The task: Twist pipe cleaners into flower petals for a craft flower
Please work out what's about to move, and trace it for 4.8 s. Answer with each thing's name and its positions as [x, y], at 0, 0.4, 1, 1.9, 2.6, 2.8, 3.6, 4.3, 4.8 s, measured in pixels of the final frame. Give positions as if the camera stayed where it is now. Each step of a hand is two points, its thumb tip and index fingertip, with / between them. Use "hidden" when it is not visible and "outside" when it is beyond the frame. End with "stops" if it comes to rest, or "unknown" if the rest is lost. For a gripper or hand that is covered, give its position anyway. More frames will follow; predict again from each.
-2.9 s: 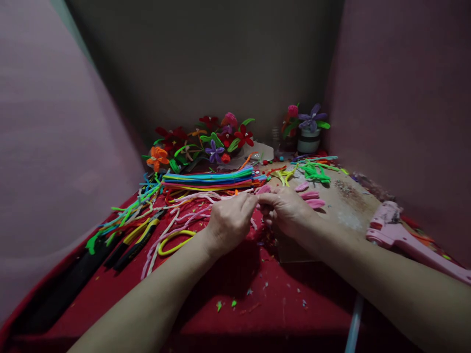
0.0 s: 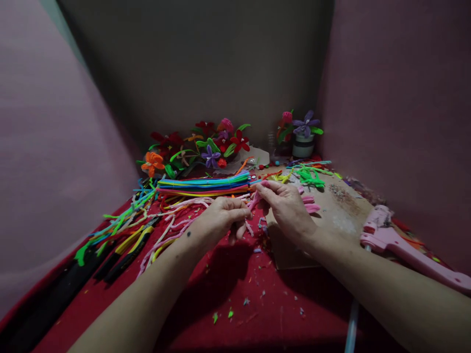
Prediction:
pink pipe cleaner petal: [255, 199] [271, 194] [284, 190] [295, 187] hidden hidden hidden hidden hidden
right hand: [256, 186]/[255, 197] [250, 210]/[234, 200] [243, 220]/[235, 218] [238, 238]/[232, 241] [271, 171]/[268, 171] [256, 174]/[254, 177] [239, 235]/[227, 232] [239, 174]/[239, 178] [236, 173]/[239, 178]

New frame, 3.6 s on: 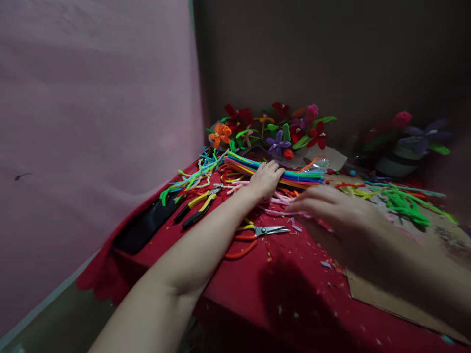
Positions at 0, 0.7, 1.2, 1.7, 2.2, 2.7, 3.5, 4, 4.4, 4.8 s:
pink pipe cleaner: hidden hidden hidden hidden hidden hidden hidden hidden [257, 109] [290, 147]
left hand: [278, 177]/[284, 172] [261, 168]/[267, 167] [270, 178]/[272, 179] [267, 179]/[272, 166] [266, 168]/[267, 164] [264, 168]/[265, 164] [264, 171]/[267, 171] [266, 166]/[268, 169] [254, 130]/[257, 132] [299, 149]/[297, 156]
right hand: [315, 238]/[297, 229] [307, 170]/[303, 174] [307, 168]/[306, 175] [307, 169]/[304, 172] [307, 174]/[305, 177] [289, 170]/[286, 174] [291, 173]/[284, 168] [289, 174]/[282, 169] [288, 177]/[282, 172] [303, 167]/[296, 162]

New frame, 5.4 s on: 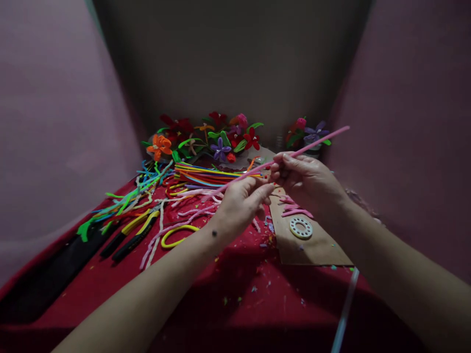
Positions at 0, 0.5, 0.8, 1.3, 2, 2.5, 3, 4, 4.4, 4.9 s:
pink pipe cleaner: [271, 164] [258, 184] [261, 189] [259, 199] [255, 194] [254, 192] [246, 184] [248, 183] [251, 185] [251, 186]
left hand: [272, 186]/[273, 195] [256, 184]/[254, 194] [262, 187]/[258, 195] [264, 194]/[259, 203] [264, 200]/[261, 206] [263, 197]/[258, 207] [255, 188]/[251, 194] [256, 188]/[254, 190] [259, 193]/[255, 198] [257, 192]/[251, 200]
right hand: [281, 157]/[279, 159] [264, 182]/[256, 184] [269, 182]/[266, 187] [258, 196]/[256, 192] [257, 216]/[252, 222] [255, 216]/[249, 220] [257, 200]/[252, 202] [257, 199]/[257, 199] [256, 201]/[253, 203] [255, 201]/[251, 207]

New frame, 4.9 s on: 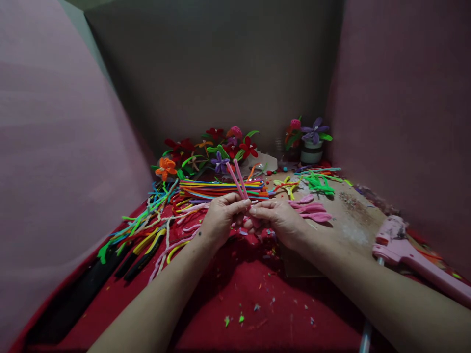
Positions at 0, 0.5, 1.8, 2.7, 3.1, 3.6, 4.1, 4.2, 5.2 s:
pink pipe cleaner: [244, 196] [246, 198] [245, 217] [249, 208] [247, 205] [250, 217] [255, 229] [254, 230] [253, 234]
left hand: [251, 201]/[247, 210] [253, 202]/[249, 210] [250, 219]/[249, 221] [252, 213]/[247, 221] [251, 211]/[245, 216] [248, 213]/[245, 217] [251, 217]/[247, 224] [251, 219]/[247, 225] [254, 228]/[253, 223]
right hand: [249, 211]/[247, 218] [250, 211]/[250, 216] [253, 220]/[253, 229] [253, 217]/[255, 227] [254, 208]/[250, 214] [248, 218]/[247, 224] [248, 224]/[253, 229] [247, 226]/[253, 230] [245, 231]/[254, 235]

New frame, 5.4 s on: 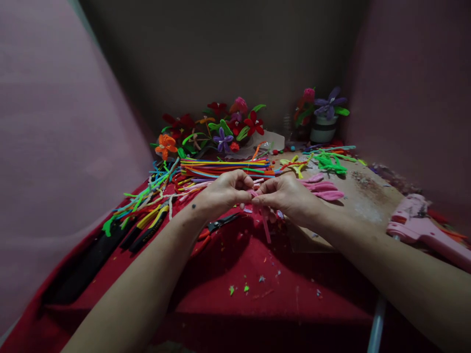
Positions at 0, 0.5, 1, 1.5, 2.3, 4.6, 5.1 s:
pink pipe cleaner: [259, 205] [258, 208] [258, 206] [261, 191] [263, 197] [273, 185] [269, 182]
left hand: [258, 199]/[255, 190] [260, 205]/[260, 191] [261, 200]/[255, 187] [255, 200]/[249, 206] [269, 185]/[260, 189] unknown
right hand: [251, 201]/[259, 206] [256, 209]/[262, 211] [249, 200]/[256, 202] [259, 188]/[266, 193] [261, 194]/[265, 195] [268, 176]/[271, 176] [268, 175]/[274, 176]

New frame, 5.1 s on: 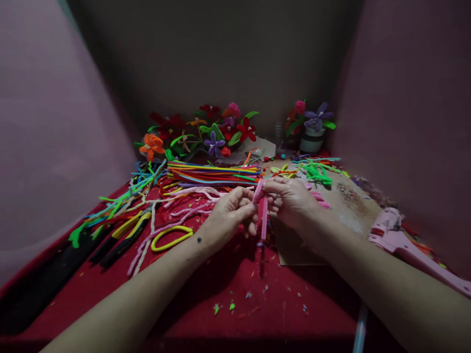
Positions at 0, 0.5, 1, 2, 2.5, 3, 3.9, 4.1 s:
pink pipe cleaner: [260, 193] [259, 191] [254, 196] [241, 184] [242, 185] [247, 188] [249, 203] [250, 201]
left hand: [262, 207]/[259, 204] [259, 199]/[264, 203] [254, 200]/[253, 202] [239, 194]/[238, 195] [242, 197]/[242, 196] [246, 199]/[245, 200] [239, 209]/[234, 212] [237, 207]/[232, 210]
right hand: [259, 187]/[265, 188] [258, 189]/[260, 190] [254, 190]/[257, 193] [244, 199]/[248, 201] [247, 191]/[256, 193] [246, 196]/[248, 195] [250, 192]/[253, 197] [253, 190]/[255, 195]

